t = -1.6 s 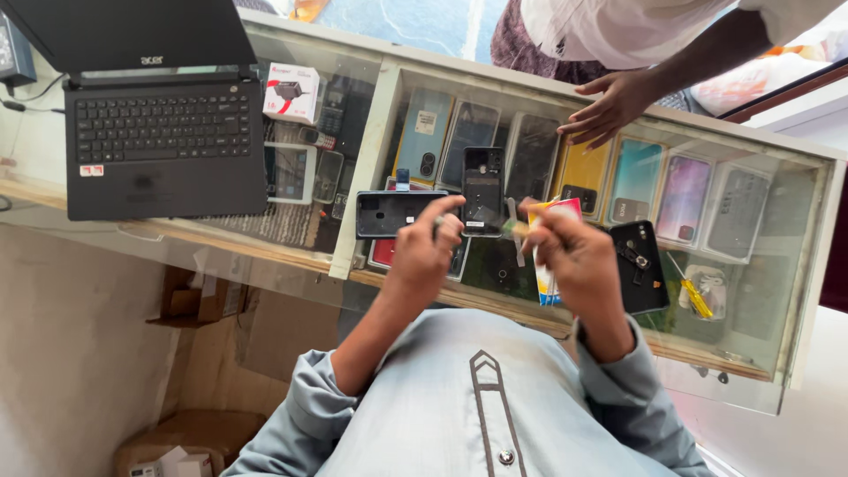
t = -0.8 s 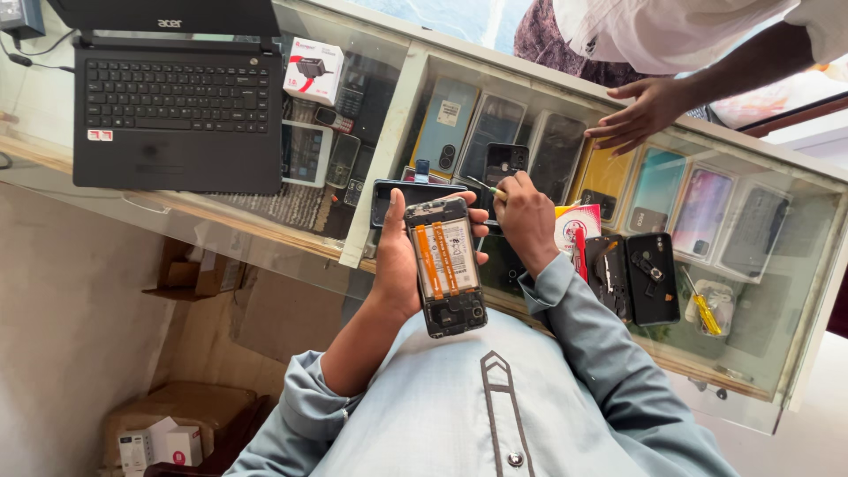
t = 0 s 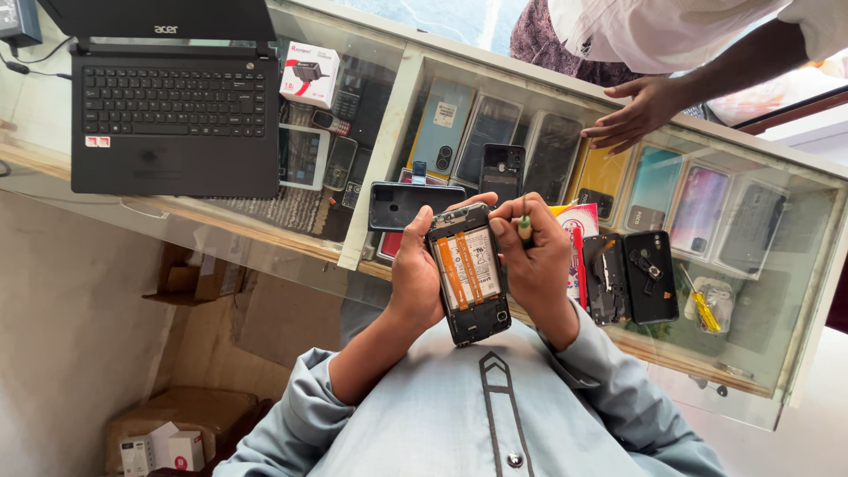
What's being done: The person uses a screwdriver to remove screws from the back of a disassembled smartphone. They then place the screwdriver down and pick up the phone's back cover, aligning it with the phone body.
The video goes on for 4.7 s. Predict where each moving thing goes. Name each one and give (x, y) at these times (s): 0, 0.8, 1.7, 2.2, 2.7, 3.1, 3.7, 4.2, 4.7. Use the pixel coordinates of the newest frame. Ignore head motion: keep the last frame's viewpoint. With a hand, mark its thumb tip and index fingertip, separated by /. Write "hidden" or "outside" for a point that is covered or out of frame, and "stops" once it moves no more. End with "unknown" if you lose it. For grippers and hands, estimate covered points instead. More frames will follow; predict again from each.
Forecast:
opened smartphone with exposed battery and orange cables: (468, 273) (467, 269) (461, 263) (464, 269) (466, 277) (466, 279) (467, 284) (465, 295) (461, 305)
green-handled screwdriver: (525, 223) (556, 210) (538, 241) (539, 247) (544, 253) (543, 253) (540, 255) (539, 268) (535, 282)
left hand: (422, 205)/(488, 198) (430, 195)/(492, 189) (429, 198)/(483, 184) (437, 207)/(488, 191) (449, 224)/(490, 199) (458, 226)/(493, 206) (463, 231)/(494, 216) (465, 241)/(495, 227) (459, 250)/(491, 233)
right hand: (493, 217)/(499, 220) (571, 201)/(535, 193) (532, 240)/(538, 229) (538, 248)/(545, 235) (541, 253)/(551, 244) (537, 252)/(550, 246) (537, 251)/(549, 251) (536, 263)/(544, 260) (526, 284)/(535, 280)

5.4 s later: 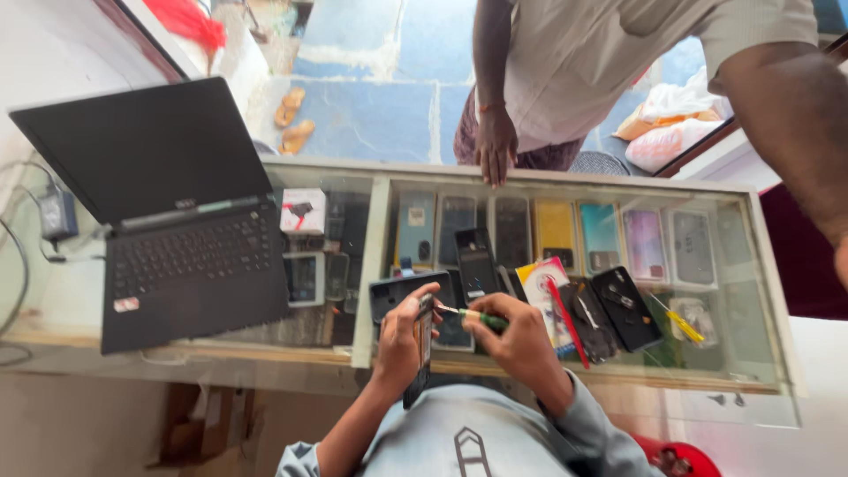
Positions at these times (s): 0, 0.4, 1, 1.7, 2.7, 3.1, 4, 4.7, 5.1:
opened smartphone with exposed battery and orange cables: (423, 347) (373, 335) (407, 320) (414, 335) (400, 342) (397, 346) (436, 347) (434, 337) (435, 334)
green-handled screwdriver: (478, 317) (428, 314) (461, 300) (522, 283) (459, 278) (477, 275) (458, 300) (468, 278) (443, 298)
left hand: (413, 298)/(439, 285) (368, 285)/(400, 281) (395, 274)/(428, 266) (401, 288)/(430, 279) (360, 280)/(421, 280) (358, 282)/(422, 282) (407, 278)/(467, 297) (402, 265)/(464, 281) (406, 264)/(462, 275)
right hand: (469, 312)/(477, 309) (417, 310)/(426, 308) (460, 302)/(460, 282) (507, 282)/(513, 281) (457, 275)/(460, 274) (459, 273)/(462, 274) (437, 307)/(437, 300) (442, 293)/(438, 282) (440, 296)/(436, 285)

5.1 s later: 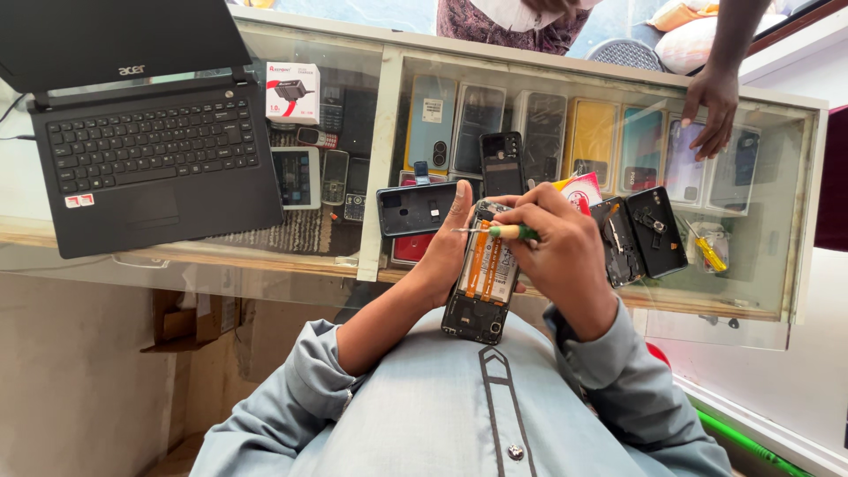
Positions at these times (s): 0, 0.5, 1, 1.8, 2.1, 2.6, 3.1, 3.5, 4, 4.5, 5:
green-handled screwdriver: (507, 232) (496, 244) (524, 231) (518, 233) (524, 229) (527, 231) (549, 220) (548, 219) (551, 226) (560, 209) (576, 188)
left hand: (457, 183)/(522, 200) (461, 189)/(520, 207) (456, 191)/(521, 208) (464, 188)/(524, 205) (464, 186)/(523, 203) (466, 188)/(523, 203) (476, 199)/(529, 207) (479, 206)/(529, 204) (482, 207)/(526, 201) (489, 208)/(528, 194) (517, 233)/(525, 192)
right hand: (502, 229)/(500, 215) (498, 240)/(500, 223) (506, 225)/(509, 219) (512, 227)/(503, 209) (508, 220)/(508, 213) (509, 226)/(508, 218) (505, 237)/(510, 226) (508, 228)/(511, 227) (505, 234)/(512, 229) (510, 223)/(520, 222) (571, 201)/(551, 185)

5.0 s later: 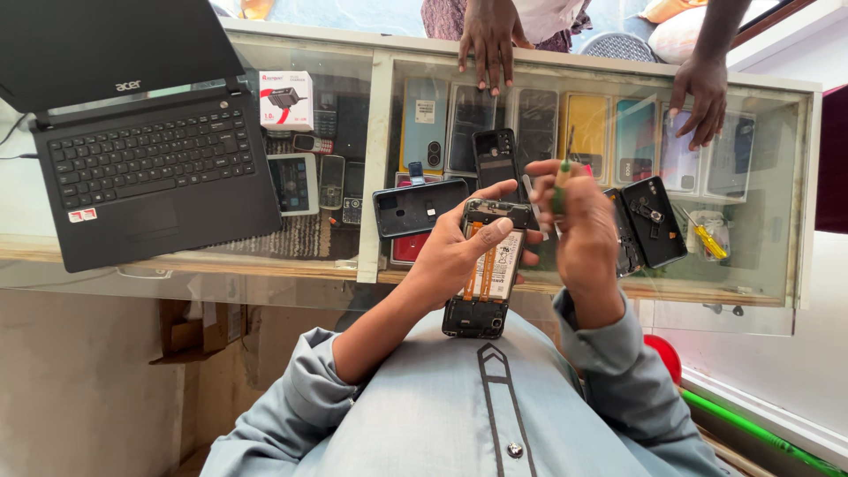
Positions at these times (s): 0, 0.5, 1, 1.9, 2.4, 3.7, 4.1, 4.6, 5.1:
opened smartphone with exposed battery and orange cables: (486, 269) (466, 214) (460, 222) (453, 243) (460, 250) (419, 272) (416, 279) (435, 274) (446, 283)
green-handled screwdriver: (562, 179) (522, 252) (521, 255) (513, 271) (517, 276) (538, 198) (500, 205) (480, 223) (494, 214)
left hand: (505, 226)/(514, 185) (481, 215)/(481, 176) (476, 225)/(475, 184) (465, 243)/(462, 204) (471, 250)/(468, 215) (385, 213)/(427, 202) (353, 213)/(427, 203) (393, 202)/(459, 203) (408, 212)/(465, 226)
right hand: (558, 191)/(537, 177) (522, 261)/(532, 244) (521, 263)/(532, 248) (507, 269)/(515, 264) (512, 275)/(517, 267) (526, 198)/(533, 191) (495, 197)/(501, 199) (465, 228)/(467, 222) (461, 222)/(458, 217)

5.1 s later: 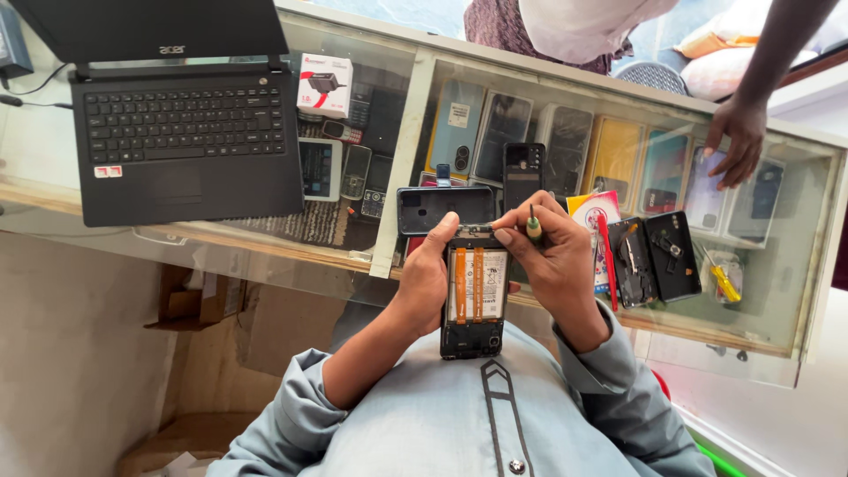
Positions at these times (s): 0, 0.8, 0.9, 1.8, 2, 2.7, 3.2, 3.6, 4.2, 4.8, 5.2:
opened smartphone with exposed battery and orange cables: (474, 290) (491, 286) (493, 282) (484, 223) (484, 231) (484, 244) (490, 244) (493, 239) (495, 234) (488, 241) (458, 267)
green-handled screwdriver: (534, 228) (562, 217) (568, 214) (555, 261) (555, 268) (559, 273) (564, 271) (563, 263) (559, 257) (551, 263) (587, 226)
left hand: (446, 214)/(500, 236) (476, 208)/(528, 233) (483, 204)/(535, 223) (508, 218)/(513, 185) (505, 225)/(510, 191) (505, 235)/(509, 200) (507, 237)/(513, 203) (512, 231)/(515, 198) (510, 229)/(513, 199) (504, 236)/(506, 208) (464, 216)/(481, 204)
right hand: (499, 232)/(496, 225) (521, 227)/(523, 222) (529, 222)/(527, 215) (557, 270)/(570, 249) (560, 273)/(569, 254) (557, 273)/(567, 266) (567, 263)/(576, 263) (559, 261)/(568, 257) (562, 249)/(563, 252) (551, 264)/(556, 255) (574, 229)/(578, 215)

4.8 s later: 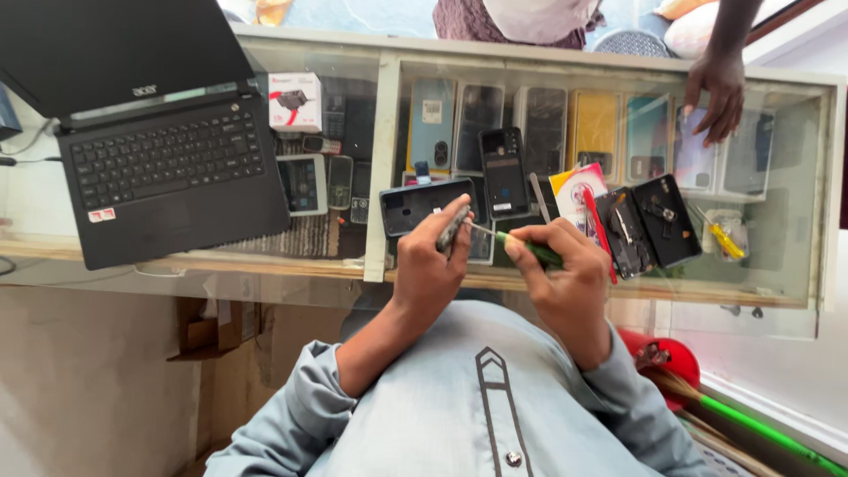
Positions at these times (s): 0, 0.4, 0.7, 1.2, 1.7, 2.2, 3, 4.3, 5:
opened smartphone with exposed battery and orange cables: (452, 229) (428, 259) (432, 280) (422, 279) (446, 275) (448, 277) (450, 273) (448, 219) (453, 221)
green-handled screwdriver: (515, 242) (559, 202) (512, 204) (493, 206) (495, 246) (489, 241) (532, 228) (508, 242) (508, 242)
left hand: (466, 221)/(464, 194) (426, 207)/(444, 194) (398, 206)/(450, 209) (369, 195)/(446, 204) (408, 189)/(467, 188) (414, 193)/(465, 187) (466, 229)/(478, 191) (460, 220)/(455, 177) (465, 225)/(463, 189)
right hand: (515, 243)/(520, 233) (547, 206)/(549, 192) (503, 200)/(503, 193) (486, 196)/(488, 195) (471, 223)/(470, 218) (474, 230)/(462, 220) (531, 237)/(543, 227) (512, 231)/(521, 232) (512, 232)/(521, 238)

